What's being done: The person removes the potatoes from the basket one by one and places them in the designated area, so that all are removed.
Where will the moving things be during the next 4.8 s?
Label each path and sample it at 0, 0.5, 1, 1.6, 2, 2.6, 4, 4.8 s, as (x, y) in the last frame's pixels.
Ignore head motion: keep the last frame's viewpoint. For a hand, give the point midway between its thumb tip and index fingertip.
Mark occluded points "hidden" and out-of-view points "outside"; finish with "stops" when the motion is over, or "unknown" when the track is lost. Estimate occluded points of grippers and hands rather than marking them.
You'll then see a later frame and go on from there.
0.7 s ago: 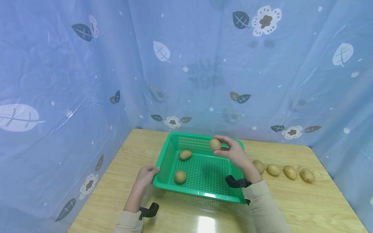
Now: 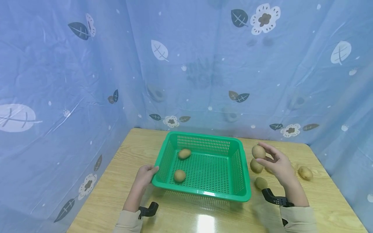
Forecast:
round brown potato: (259, 152) (281, 176) (278, 182) (276, 185) stops
right hand: (260, 151) (282, 173) (279, 180) (277, 183) (278, 183) (282, 173) (216, 142) (180, 160)

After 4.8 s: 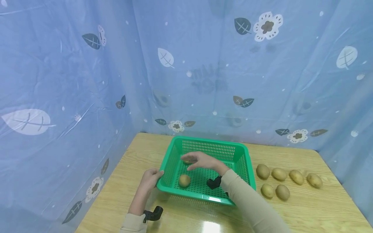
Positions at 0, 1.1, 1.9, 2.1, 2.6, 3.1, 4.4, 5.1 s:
plump tan potato: (184, 181) (184, 180) (185, 177) (187, 170) (205, 155) (225, 150) (300, 184) (298, 193)
right hand: (184, 164) (182, 180) (184, 179) (186, 172) (203, 157) (224, 150) (303, 181) (301, 189)

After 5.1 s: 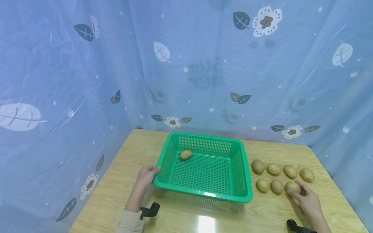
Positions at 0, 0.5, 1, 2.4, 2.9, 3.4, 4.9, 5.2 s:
right hand: (295, 184) (296, 185) (301, 181) (217, 141) (197, 144) (190, 150) (185, 155) (185, 156)

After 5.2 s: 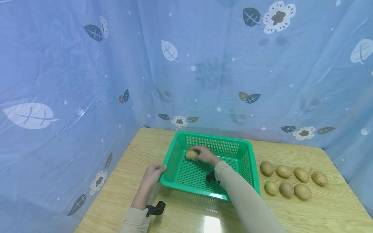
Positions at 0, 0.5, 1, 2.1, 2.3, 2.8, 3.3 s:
oblong yellowish potato: (192, 155) (197, 152) (212, 145) (295, 164) (311, 174) (323, 190) (323, 195)
right hand: (191, 155) (197, 152) (211, 144) (299, 162) (314, 173) (328, 188) (328, 192)

